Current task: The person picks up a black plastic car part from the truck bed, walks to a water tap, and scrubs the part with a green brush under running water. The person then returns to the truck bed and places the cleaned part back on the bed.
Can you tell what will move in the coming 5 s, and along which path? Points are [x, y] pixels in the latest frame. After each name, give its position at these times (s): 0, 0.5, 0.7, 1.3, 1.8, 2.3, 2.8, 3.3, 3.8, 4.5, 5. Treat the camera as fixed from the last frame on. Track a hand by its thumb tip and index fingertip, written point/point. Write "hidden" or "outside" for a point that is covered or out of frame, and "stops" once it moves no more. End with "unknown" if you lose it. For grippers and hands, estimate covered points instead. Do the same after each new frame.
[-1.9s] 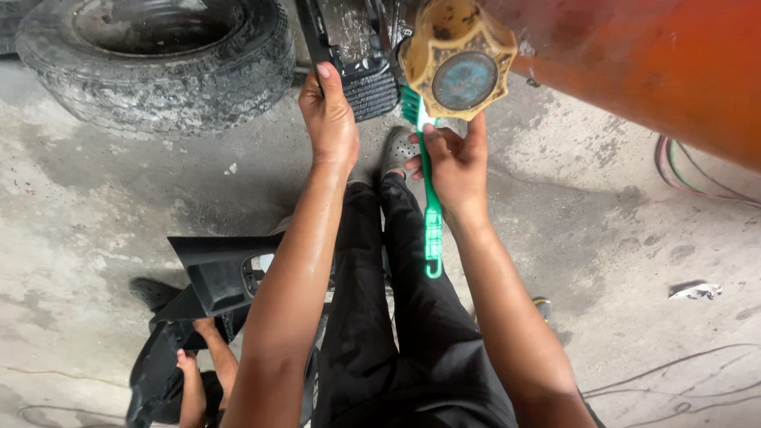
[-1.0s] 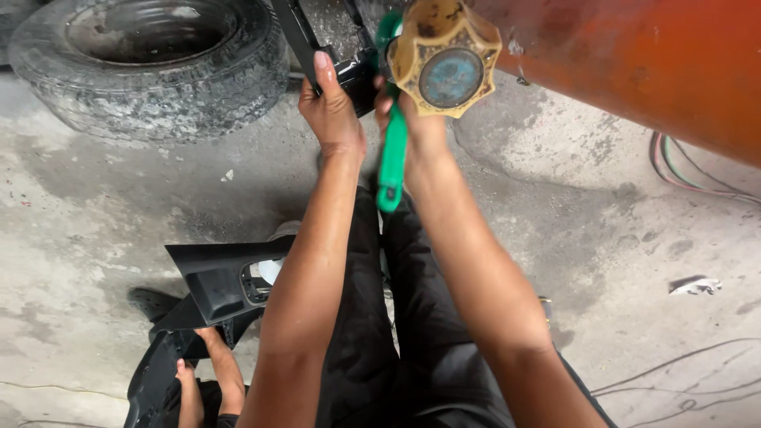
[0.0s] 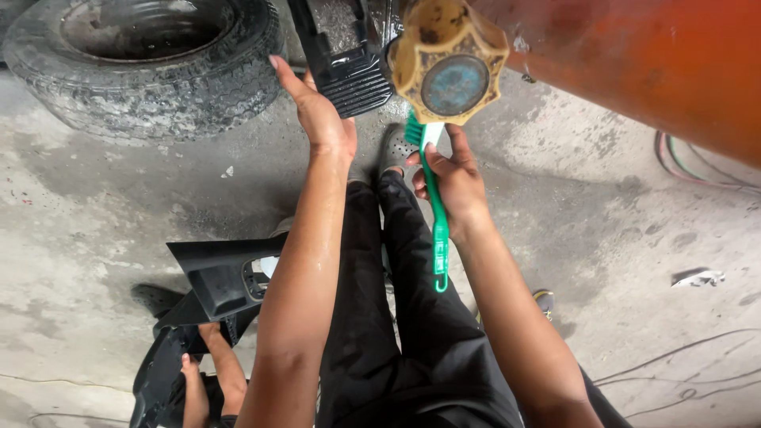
black plastic car part: [345, 59] [380, 26] [373, 31] [396, 77] [376, 69] [353, 70] [367, 107] [349, 62] [326, 21] [336, 44] [334, 43]
green scrub brush: [433, 196] [401, 141] [402, 161] [403, 16] [425, 97] [402, 114] [417, 91] [433, 136] [423, 156] [420, 116] [400, 149]
left hand: [274, 67]/[336, 51] [356, 65]/[374, 60] [345, 61]/[365, 95] [387, 81]/[384, 93] [351, 87]/[350, 99] [386, 121]/[373, 118] [340, 66]/[368, 59] [333, 68]/[340, 35] [340, 48]/[298, 20] [354, 92]/[308, 36] [353, 89]/[304, 48]
right hand: [431, 135]/[438, 109] [407, 123]/[397, 128] [406, 118]/[400, 115] [406, 89]/[411, 77] [415, 62]/[410, 73] [393, 71]/[367, 78] [398, 87]/[386, 63] [431, 61]/[423, 58] [411, 112]/[436, 87] [386, 91]/[389, 97] [376, 86]/[390, 79]

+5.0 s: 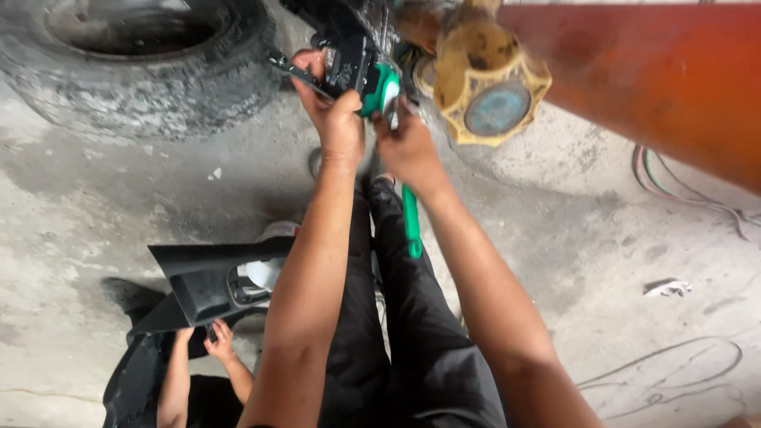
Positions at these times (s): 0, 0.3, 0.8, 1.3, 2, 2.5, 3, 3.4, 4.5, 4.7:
black plastic car part: [339, 53] [334, 54] [324, 77] [350, 74] [368, 24] [361, 34] [348, 33] [342, 12] [391, 53] [392, 92]
green scrub brush: [398, 160] [392, 164] [420, 157] [385, 97] [405, 68] [424, 193] [401, 57] [407, 64] [426, 178] [427, 180]
left hand: [355, 99]/[308, 57] [345, 94]/[304, 52] [338, 112]/[307, 77] [358, 91]/[312, 38] [338, 61]/[348, 10] [365, 52]/[313, 5] [371, 41]/[319, 7] [375, 46]/outside [342, 71]/[373, 41] [337, 53]/[370, 40]
right hand: [379, 97]/[391, 91] [376, 99]/[396, 86] [392, 112]/[389, 101] [399, 114]/[401, 108] [403, 107]/[411, 89] [416, 110]/[422, 105] [403, 94]/[406, 83] [412, 95]/[419, 69] [424, 126]/[419, 132] [428, 130]/[432, 138]

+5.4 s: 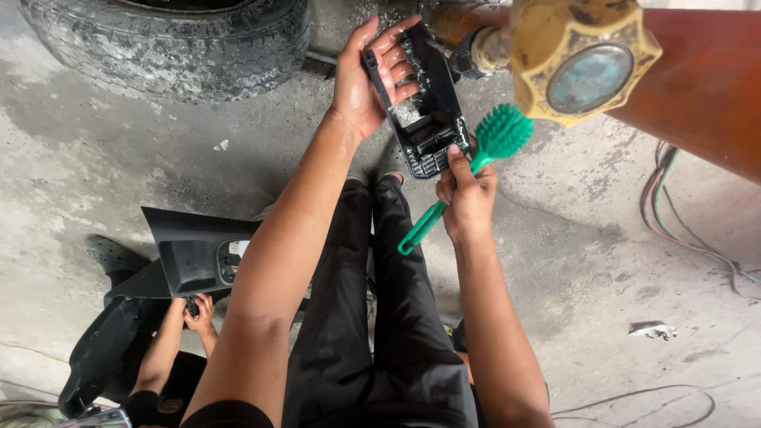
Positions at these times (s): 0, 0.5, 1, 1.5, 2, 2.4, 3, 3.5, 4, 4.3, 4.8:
black plastic car part: [419, 105] [407, 80] [405, 83] [392, 60] [407, 47] [394, 49] [375, 49] [375, 23] [356, 26] [362, 46] [377, 53]
green scrub brush: [466, 176] [425, 170] [439, 151] [442, 121] [464, 97] [454, 118] [409, 151] [405, 131] [410, 116] [422, 116] [438, 100]
left hand: [368, 20]/[418, 17] [409, 66]/[404, 41] [401, 53]/[428, 39] [358, 35]/outside [371, 47]/[381, 20] [358, 37]/[368, 37] [383, 42]/[379, 24] [399, 22]/[395, 35] [363, 16]/[361, 9] [361, 39]/[373, 42] [368, 36]/[374, 31]
right hand: [454, 148]/[456, 151] [410, 171]/[418, 162] [433, 138]/[420, 135] [442, 92]/[435, 102] [429, 83]/[438, 95] [473, 87]/[446, 70] [420, 104]/[417, 93] [401, 89]/[414, 52] [397, 94]/[401, 65] [409, 80]/[421, 60] [427, 65]/[425, 73]

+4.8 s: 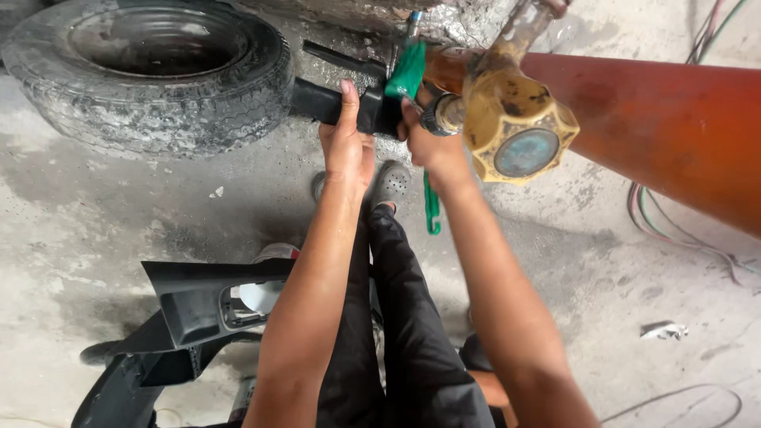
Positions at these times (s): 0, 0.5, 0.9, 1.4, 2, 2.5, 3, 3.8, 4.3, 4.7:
black plastic car part: [357, 101] [385, 98] [399, 104] [393, 138] [436, 246] [502, 327] [721, 388] outside outside outside
green scrub brush: [419, 137] [431, 154] [423, 187] [422, 219] [440, 313] [544, 362] [672, 410] outside outside outside
yellow tap knob: [521, 136] [521, 136] [521, 136] [521, 136] [526, 112] [524, 129] hidden hidden hidden hidden
left hand: [346, 89]/[352, 81] [327, 71]/[366, 58] [368, 92]/[368, 72] [361, 118]/[368, 126] [557, 111]/[501, 72] [491, 127]/[465, 81] [755, 339]/[748, 287] outside outside outside
right hand: [404, 107]/[403, 114] [420, 128]/[417, 133] [422, 145]/[426, 146] [432, 166]/[429, 169] [422, 238]/[424, 236] [493, 377]/[517, 296] [716, 409]/[743, 368] outside outside outside

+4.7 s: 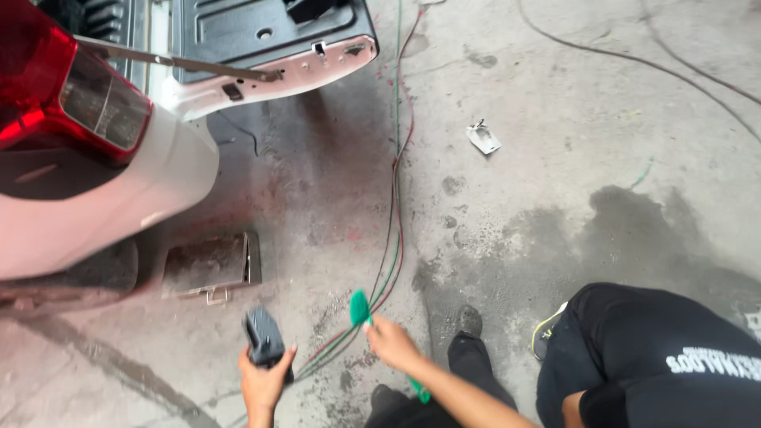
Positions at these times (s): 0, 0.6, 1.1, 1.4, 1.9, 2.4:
black plastic car part: [266, 339] [481, 91] [496, 57] [497, 8] outside outside
green scrub brush: [386, 345] [603, 81] [543, 121] [556, 53] outside outside
left hand: [296, 339]/[241, 337] [497, 125]/[452, 74] [503, 36]/[479, 5] [509, 30]/[473, 10] outside outside
right hand: [356, 315]/[359, 322] [608, 61]/[590, 73] [544, 94]/[539, 98] [542, 32]/[537, 44] outside/[503, 7] outside

